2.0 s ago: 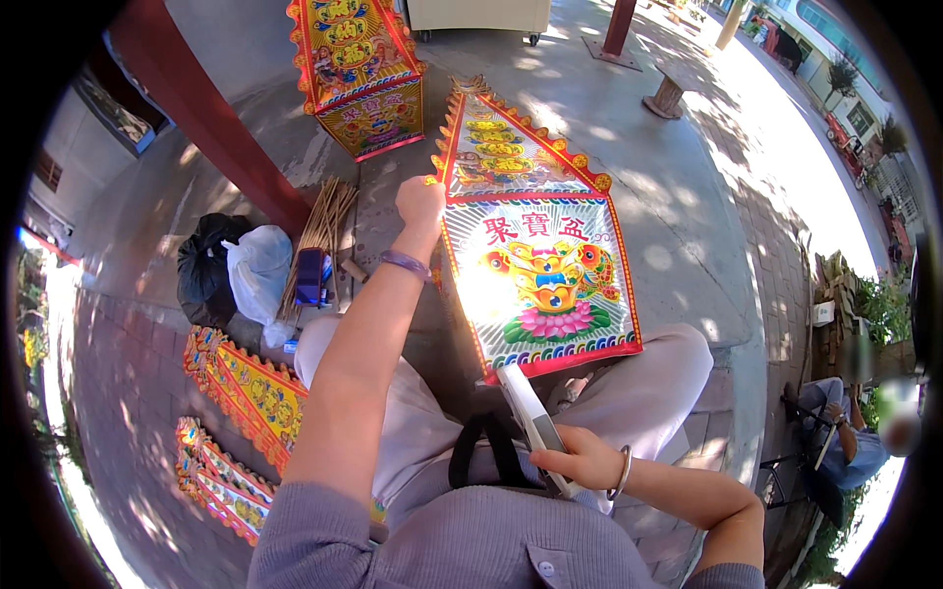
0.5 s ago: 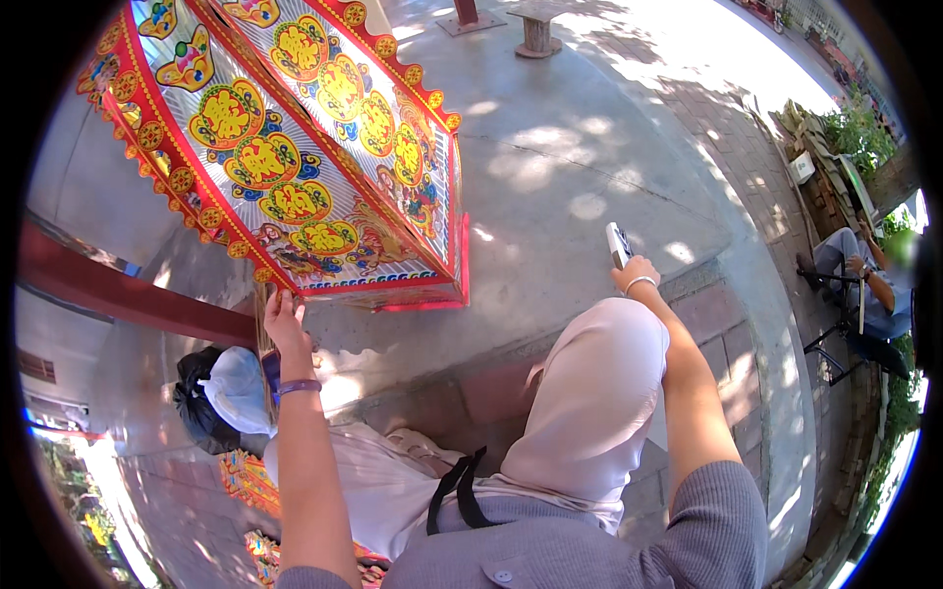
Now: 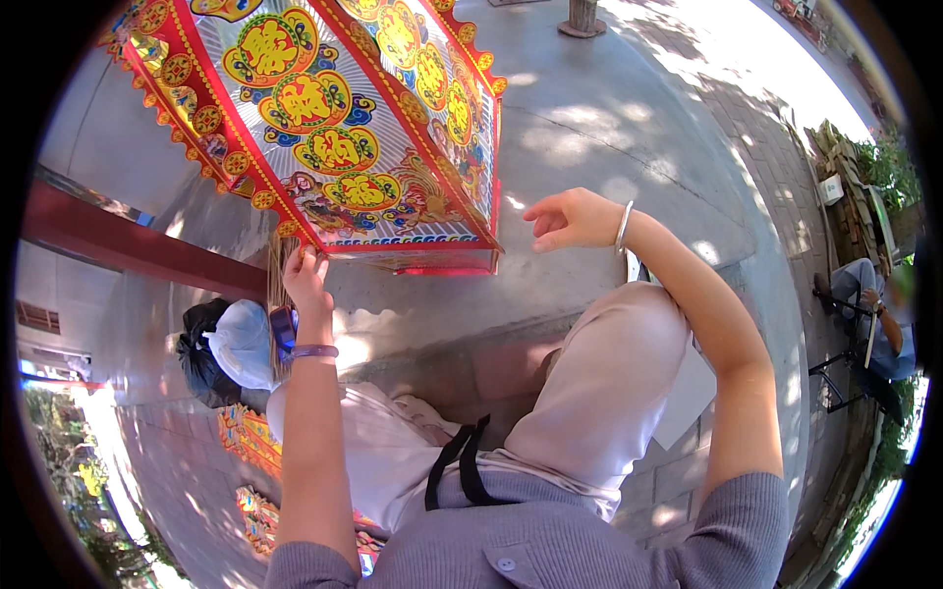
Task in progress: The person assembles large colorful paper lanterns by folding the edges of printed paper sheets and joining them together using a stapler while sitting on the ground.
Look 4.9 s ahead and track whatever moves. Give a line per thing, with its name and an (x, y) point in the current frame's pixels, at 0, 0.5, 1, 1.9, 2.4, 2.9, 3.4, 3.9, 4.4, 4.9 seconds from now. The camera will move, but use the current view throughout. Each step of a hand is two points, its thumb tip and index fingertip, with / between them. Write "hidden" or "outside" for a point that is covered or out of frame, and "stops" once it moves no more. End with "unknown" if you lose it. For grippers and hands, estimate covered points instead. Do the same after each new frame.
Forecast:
silver paper lantern: (346, 133) (466, 63) (491, 34) (491, 34) (491, 34) (498, 73) (471, 75) (481, 95) (496, 124) (497, 182)
gold paper lantern: (234, 133) (234, 133) (234, 133) (234, 109) (274, 98) (244, 126) (220, 207) (218, 214) (238, 224) (247, 228)
left hand: (307, 249)/(308, 241) (404, 209)/(402, 195) (333, 175)/(318, 148) (309, 115)/(308, 117) (370, 176)/(368, 176) (392, 200)/(390, 194) (429, 255)/(428, 243) (424, 258)/(424, 236) (414, 239)/(414, 225) (404, 237)/(415, 225)
right hand: (538, 237)/(537, 215) (592, 144)/(603, 142) (548, 260)/(554, 246) (517, 316)/(517, 293) (464, 232)/(452, 207) (412, 187)/(414, 176) (439, 229)/(434, 217) (439, 240)/(435, 230) (440, 230)/(442, 218) (428, 235)/(427, 223)

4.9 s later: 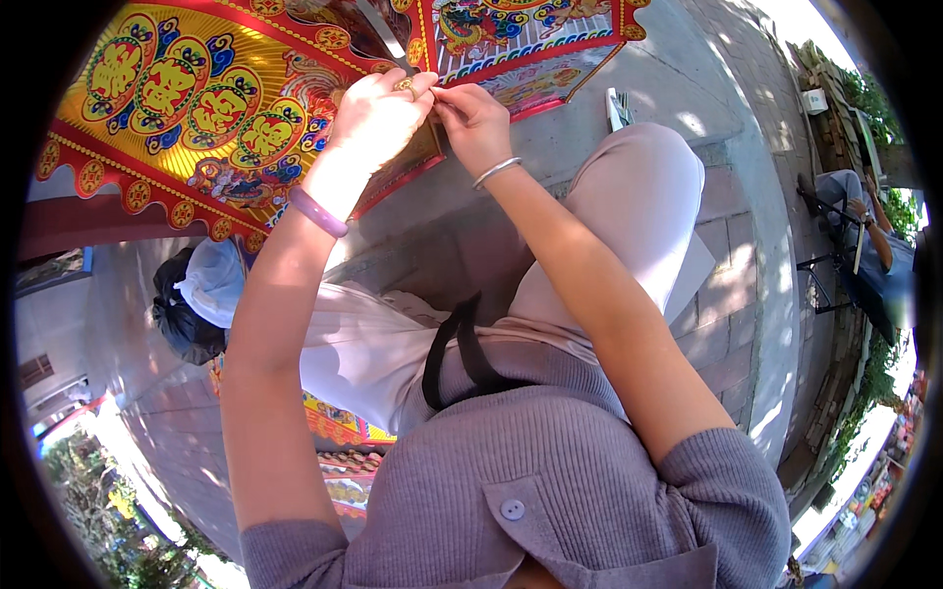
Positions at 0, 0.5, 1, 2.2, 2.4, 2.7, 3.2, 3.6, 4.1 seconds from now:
silver paper lantern: (516, 44) (511, 59) (509, 61) (506, 65) (498, 51) (491, 59) (473, 32) (494, 62) (507, 51)
white plier stapler: (617, 109) (617, 109) (617, 109) (617, 109) (617, 109) (617, 109) (610, 113) (719, 102) (478, 132)
left hand: (413, 107)/(426, 92) (408, 98)/(422, 85) (408, 92)/(422, 80) (397, 93)/(412, 82) (395, 96)/(415, 82) (402, 94)/(409, 88) (393, 100)/(408, 92) (400, 95)/(408, 90) (402, 91)/(415, 85)
right hand: (437, 105)/(436, 92) (425, 103)/(431, 95) (425, 98)/(432, 93) (423, 102)/(430, 95) (463, 87)/(472, 72) (677, 59)/(676, 53) (609, 134)/(629, 134) (713, 113)/(698, 85) (526, 163)/(533, 134)

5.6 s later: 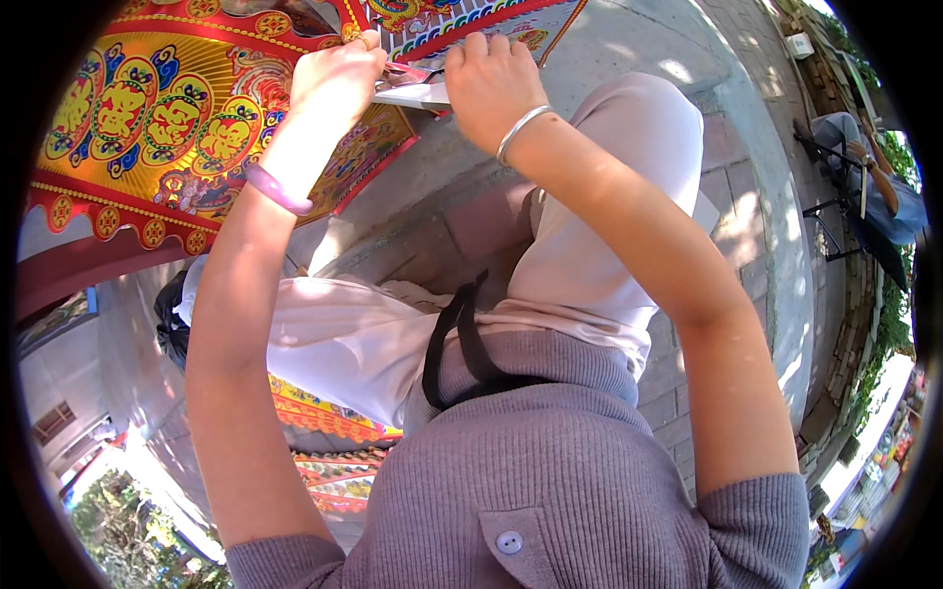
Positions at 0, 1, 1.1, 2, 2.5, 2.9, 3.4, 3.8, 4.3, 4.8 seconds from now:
silver paper lantern: (457, 21) (467, 14) (467, 15) outside stops
gold paper lantern: (192, 125) (190, 124) (192, 125) (306, 34) stops
white plier stapler: (415, 88) (437, 94) (442, 93) (462, 177) (468, 199) (485, 208) (519, 207) (506, 207) (500, 208) (397, 252)
strip of staples: hidden hidden hidden hidden hidden hidden hidden hidden (266, 274) (255, 308)
left hand: (367, 67)/(368, 65) (369, 69)/(369, 63) (370, 68)/(370, 62) (361, 148)/(376, 133) (368, 205)/(368, 183) (342, 203)/(342, 182) (267, 318)/(264, 312) (287, 281)/(282, 273) (278, 275)/(276, 275) (256, 322)/(241, 316)
right hand: (462, 84)/(468, 65) (488, 88)/(485, 59) (493, 95)/(492, 66) (464, 242)/(448, 205) (507, 236)/(456, 175) (525, 244)/(487, 196) (550, 258)/(526, 222) (541, 262)/(529, 222) (537, 262)/(524, 224) (445, 251)/(390, 238)

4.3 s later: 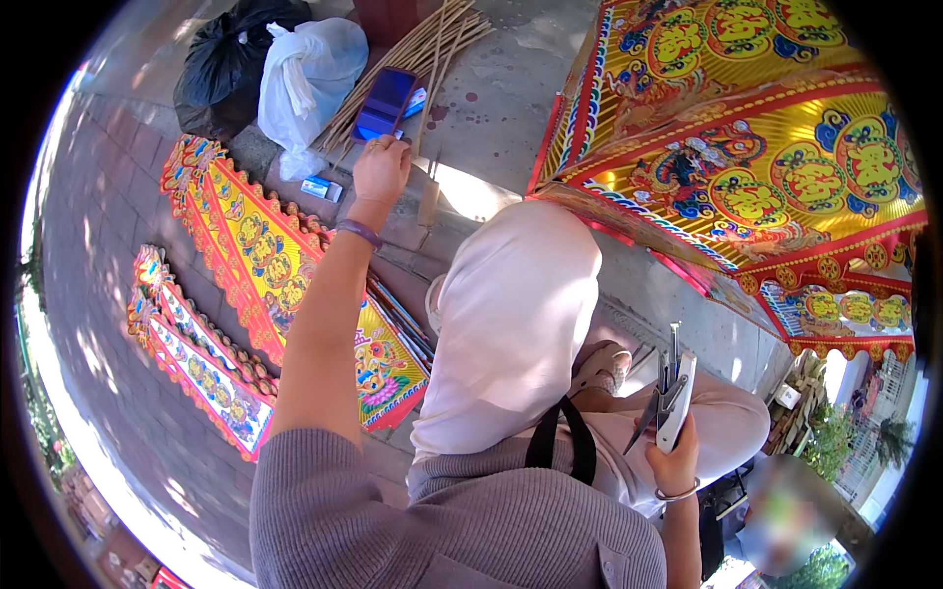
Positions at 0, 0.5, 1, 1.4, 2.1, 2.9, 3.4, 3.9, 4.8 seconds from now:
silver paper lantern: (825, 309) (825, 309) (825, 309) (825, 309) (825, 309) (825, 309) (825, 309) (825, 309) (810, 340)
gold paper lantern: (737, 147) (737, 147) (737, 147) (737, 147) (737, 147) (737, 147) (737, 147) (737, 147) (675, 71)
white plier stapler: (670, 398) (620, 361) (601, 361) (603, 365) (611, 364) (605, 380) (593, 390) (592, 389) (725, 335)
strip of staples: (398, 137) (536, 279) (571, 329) (578, 334) (601, 335) hidden hidden hidden hidden
left hand: (406, 154)/(403, 150) (510, 285)/(516, 262) (550, 330)/(570, 320) (555, 332)/(576, 325) (575, 337)/(602, 333) (591, 337)/(623, 329) (574, 376)/(634, 341) (574, 375)/(634, 338) (826, 300)/(836, 272)
right hand: (652, 441)/(665, 415) (647, 402)/(649, 367) (632, 393)/(632, 365) (634, 397)/(634, 369) (631, 399)/(638, 369) (603, 429)/(617, 383) (597, 424)/(589, 400) (593, 422)/(587, 401) (707, 371)/(743, 350)

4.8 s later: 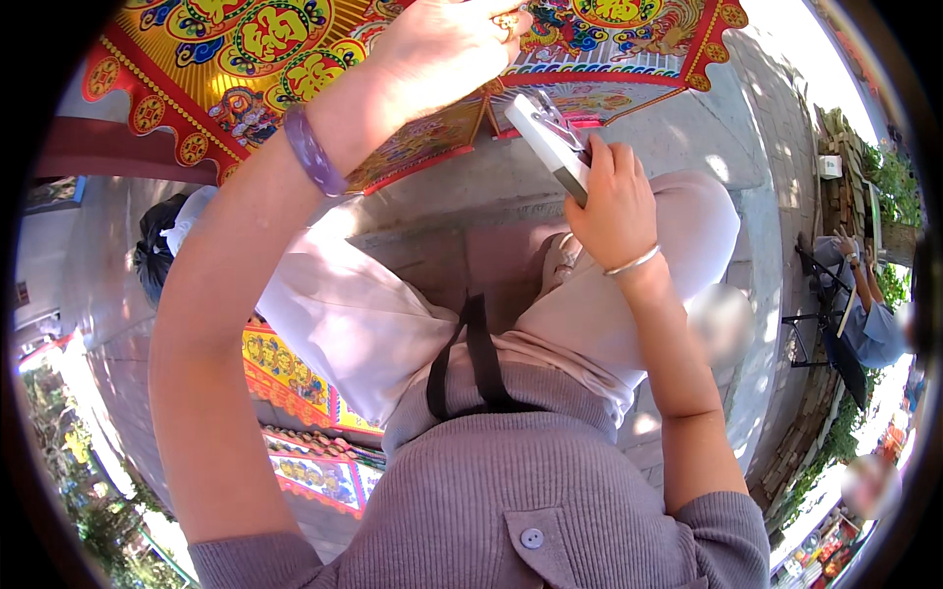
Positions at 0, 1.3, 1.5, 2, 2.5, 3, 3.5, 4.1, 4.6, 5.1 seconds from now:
silver paper lantern: (611, 44) (604, 1) outside outside outside outside (607, 10) outside (306, 138) (313, 120)
gold paper lantern: (273, 66) (259, 20) (251, 10) (247, 9) (257, 36) (288, 49) (269, 38) (198, 36) outside outside
white plier stapler: (553, 143) (514, 116) (518, 114) (524, 111) (517, 103) (640, 79) (805, 142) (664, 127) (653, 131) (653, 131)
left hand: outside (490, 76)/(489, 74) (485, 83)/(484, 82) (489, 80)/(489, 80) (444, 27)/(449, 18) (511, 88)/(468, 90) (479, 94)/(463, 105) (360, 170)/(354, 174) (325, 197)/(317, 192) (318, 170)/(311, 162)
right hand: (575, 192)/(594, 137) (547, 131)/(556, 104) (548, 126)/(556, 112) (564, 124)/(567, 108) (570, 123)/(569, 99) (634, 136)/(644, 103) (763, 128)/(768, 120) (648, 144)/(669, 146) (569, 63)/(566, 46) (420, 36)/(412, 32)

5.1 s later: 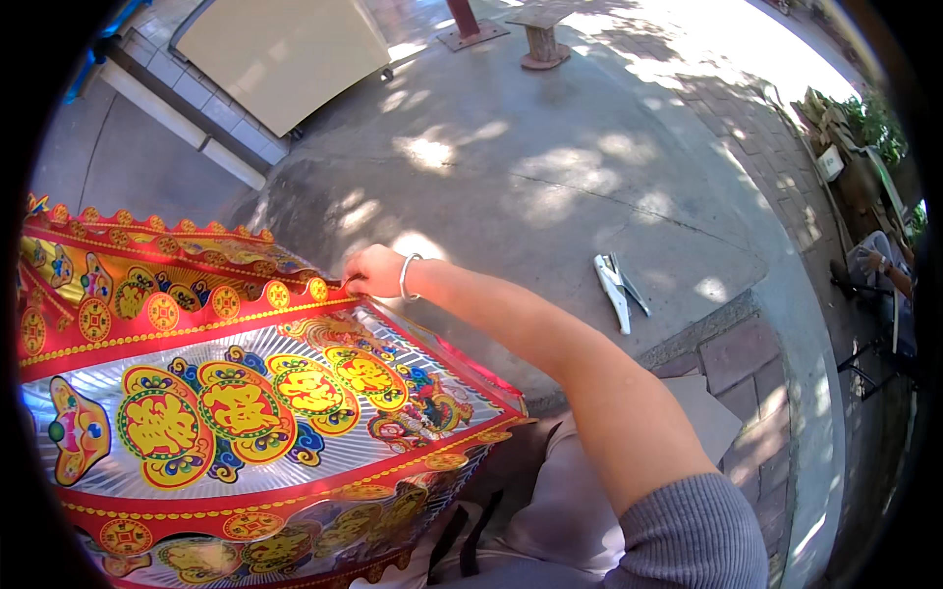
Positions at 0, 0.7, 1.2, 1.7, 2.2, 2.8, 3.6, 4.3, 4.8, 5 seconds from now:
silver paper lantern: (265, 412) (311, 240) (327, 280) (285, 381) (311, 373) (340, 369) (358, 366) (355, 369) (335, 378) (317, 384)
gold paper lantern: (162, 265) (329, 34) (457, 129) (410, 290) (423, 277) (410, 298) (388, 315) (372, 324) (430, 298) (437, 293)
white plier stapler: (617, 290) (617, 290) (617, 290) (617, 290) (617, 290) (617, 290) (617, 290) (617, 290) (609, 279) (606, 274)
left hand: (299, 421)/(296, 411) (289, 369)/(294, 359) (435, 440)/(462, 435) (414, 416)/(424, 407) (439, 381)/(455, 369) (439, 380)/(453, 371) (451, 372)/(461, 364) (448, 373)/(461, 363) (449, 375)/(457, 370) (444, 381)/(451, 379)
right hand: (351, 291)/(346, 285) (490, 204)/(488, 199) (491, 287)/(492, 281) (430, 394)/(428, 387) (437, 388)/(445, 385) (450, 381)/(458, 380) (449, 380)/(460, 370) (443, 379)/(447, 377) (536, 306)/(538, 298) (585, 288)/(614, 276)

